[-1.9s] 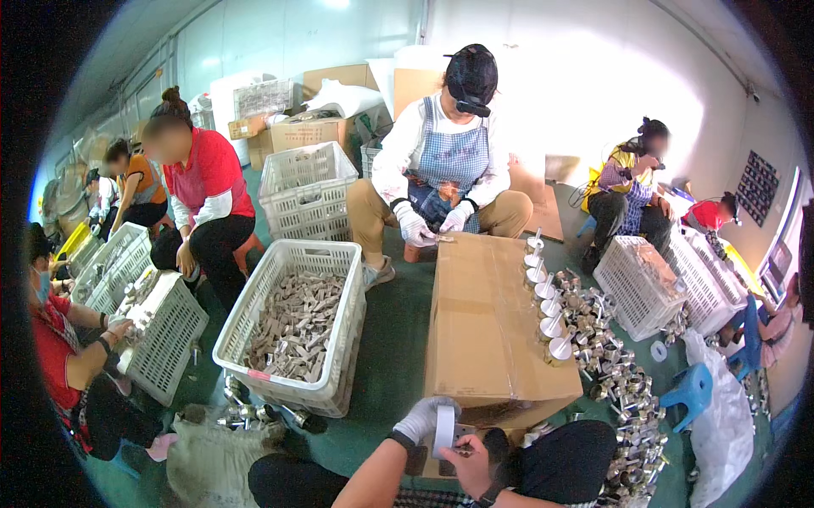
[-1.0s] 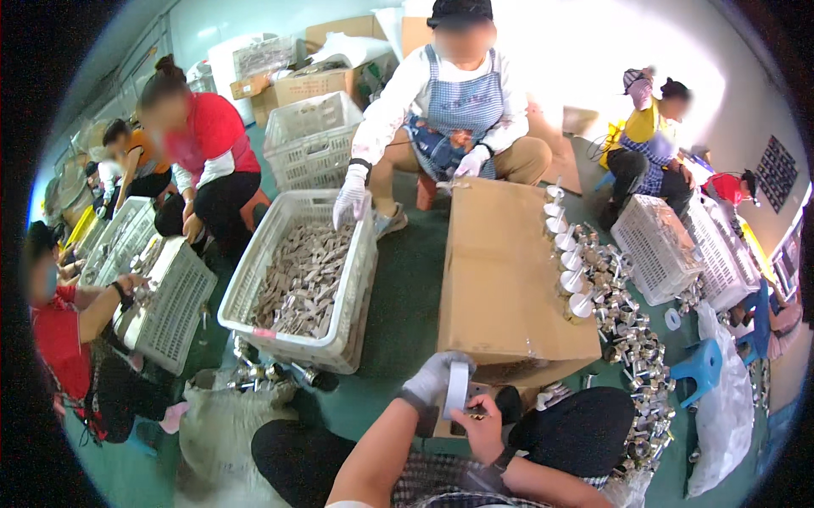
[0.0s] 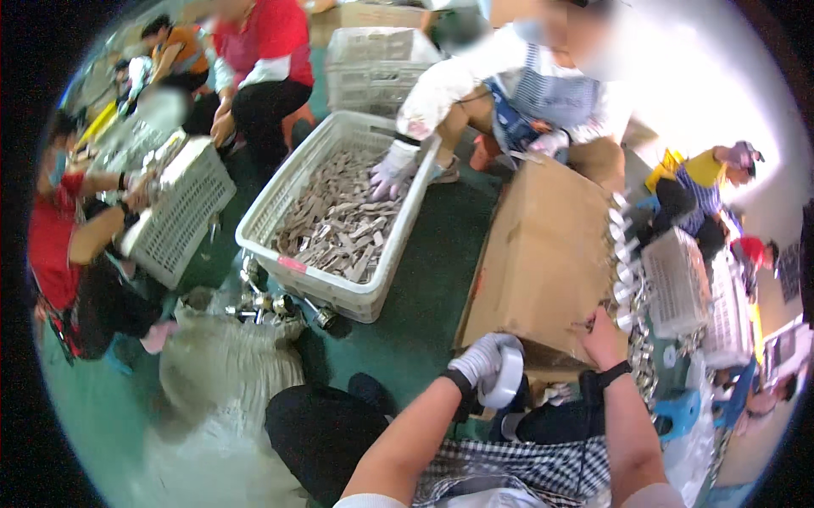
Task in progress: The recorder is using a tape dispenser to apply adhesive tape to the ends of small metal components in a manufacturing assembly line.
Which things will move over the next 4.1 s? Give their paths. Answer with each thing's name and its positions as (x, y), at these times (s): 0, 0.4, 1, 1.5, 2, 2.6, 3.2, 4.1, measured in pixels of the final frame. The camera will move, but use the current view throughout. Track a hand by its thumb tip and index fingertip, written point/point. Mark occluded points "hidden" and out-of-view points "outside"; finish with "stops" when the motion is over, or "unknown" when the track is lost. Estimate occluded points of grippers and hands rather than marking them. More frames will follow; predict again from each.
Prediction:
roll of clear tape: (502, 376) (527, 389) (538, 401) (524, 395) (509, 411) (521, 397) (538, 401) (537, 401)
handful of flat metal pieces: hidden hidden (334, 247) (331, 232) (560, 171) (553, 220) stops
handful of flat metal pieces: hidden hidden hidden hidden hidden hidden (343, 265) (327, 253)
left hand: (514, 360)/(521, 356) (528, 379)/(542, 366) (541, 376)/(545, 372) (528, 377)/(538, 369) (510, 405)/(521, 395) (530, 380)/(539, 373) (540, 377)/(551, 370) (541, 385)/(545, 371)
right hand: (586, 334)/(594, 321) (439, 253)/(391, 200) (359, 278)/(329, 258) (340, 247)/(339, 226) (554, 186)/(558, 165) (456, 187)/(435, 148) (381, 304)/(338, 286) (344, 275)/(338, 256)

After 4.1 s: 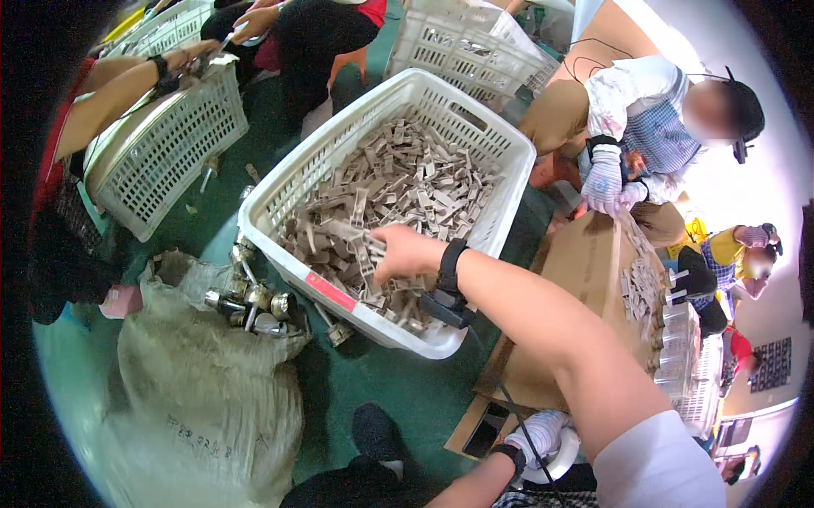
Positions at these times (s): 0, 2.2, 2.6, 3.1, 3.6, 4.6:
roll of clear tape: (553, 457) hidden hidden (525, 450) (514, 449) (498, 430)
handful of flat metal pieces: hidden (381, 270) (372, 251) (542, 214) (648, 288) hidden
left hand: (563, 442)/(567, 427) (550, 443)/(558, 437) (540, 441)/(548, 436) (538, 430)/(547, 428) (526, 432)/(530, 429) (513, 415)/(515, 410)
right hand: (380, 286)/(372, 254) (382, 290)/(388, 265) (386, 289)/(376, 271) (535, 218)/(529, 179) (647, 293)/(653, 276) (601, 305)/(596, 292)

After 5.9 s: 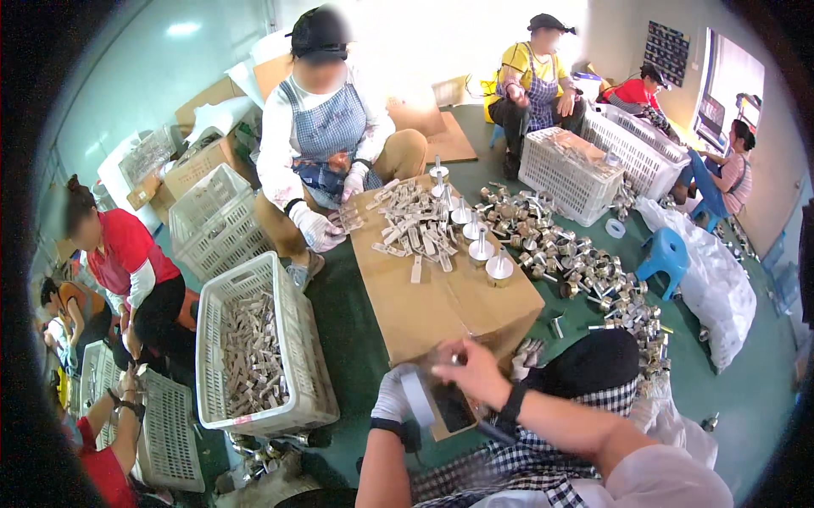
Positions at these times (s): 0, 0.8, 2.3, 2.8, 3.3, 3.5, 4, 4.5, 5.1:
serrated metal tape cutter: (455, 359) (442, 402) (467, 381) (447, 371) (417, 390) (423, 388) (422, 406) stops
right hand: (450, 363)/(450, 352) (425, 420)/(440, 401) (459, 407)/(468, 384) (437, 399)/(436, 386) (417, 416)/(414, 392) (424, 417)/(420, 396) (436, 429)/(419, 413) stops

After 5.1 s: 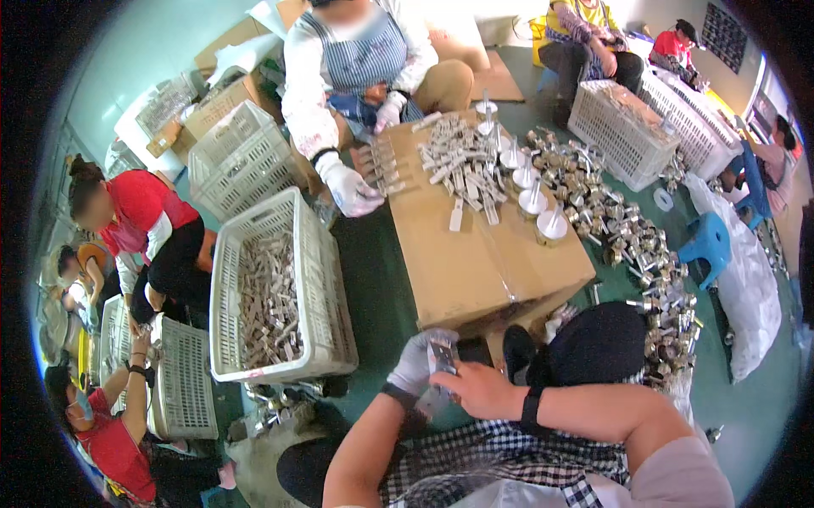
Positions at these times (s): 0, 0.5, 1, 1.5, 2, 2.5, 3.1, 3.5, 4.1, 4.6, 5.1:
roll of clear tape: (436, 361) (438, 361) (442, 356) (446, 359) (453, 350) (452, 351) (454, 351) (449, 352) (449, 353) (443, 357) (433, 361)
left hand: (442, 343)/(451, 339) (438, 341)/(450, 338) (444, 343)/(452, 338) (449, 336)/(458, 336) (452, 329)/(461, 327) (452, 327)/(463, 327) (452, 328)/(462, 327) (453, 332)/(462, 331) (450, 332)/(460, 331) (446, 340)/(454, 336) (434, 340)/(446, 340)

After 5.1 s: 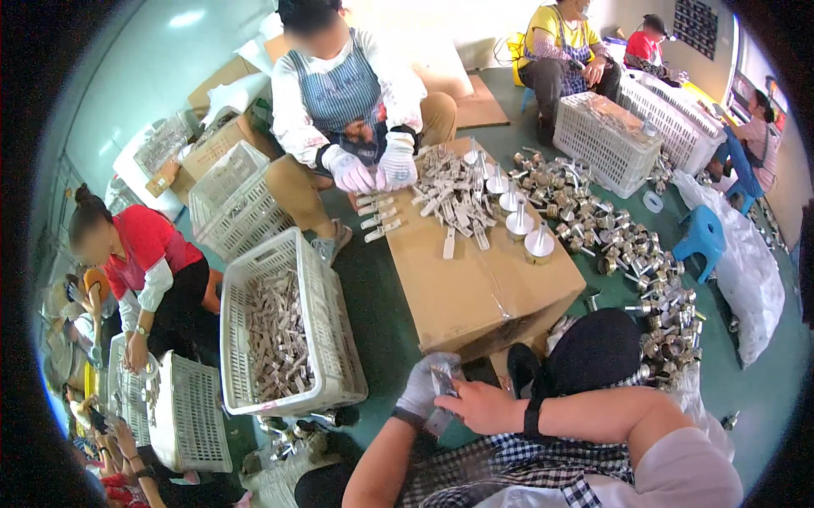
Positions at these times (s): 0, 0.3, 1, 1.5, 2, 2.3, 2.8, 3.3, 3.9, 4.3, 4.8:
roll of clear tape: (440, 382) (443, 382) (451, 384) (448, 385) (449, 387) (449, 386) (447, 385) (452, 392) (452, 398) stops
serrated metal tape cutter: (443, 398) (445, 397) (476, 392) (474, 397) (477, 401) (476, 402) (476, 402) (483, 417) (480, 420) stops
right hand: (463, 415)/(442, 404) (465, 413)/(445, 404) (466, 415)/(471, 400) (462, 416)/(468, 404) (461, 422)/(470, 407) (462, 422)/(470, 409) (461, 423)/(470, 409) (472, 439)/(476, 423) (468, 436)/(475, 425) stops

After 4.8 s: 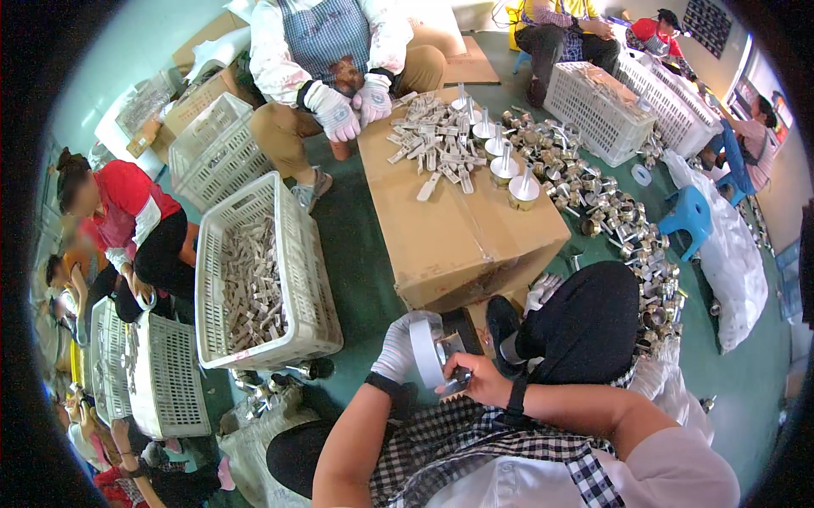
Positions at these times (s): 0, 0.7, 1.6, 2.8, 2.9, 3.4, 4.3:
roll of clear tape: (427, 352) (428, 352) (430, 353) (435, 343) (436, 346) (438, 349) (445, 346)
serrated metal tape cutter: (457, 375) (456, 374) (459, 375) (464, 367) (469, 369) (468, 371) (477, 362)
left hand: (422, 323)/(432, 321) (421, 321)/(432, 321) (424, 321)/(434, 319) (428, 314)/(437, 313) (428, 315)/(440, 314) (438, 328)/(443, 320) (441, 321)/(445, 314)
right hand: (442, 395)/(450, 381) (442, 392)/(452, 380) (444, 393)/(453, 382) (448, 386)/(457, 370) (451, 391)/(460, 375) (454, 392)/(461, 375) (461, 386)/(470, 365)

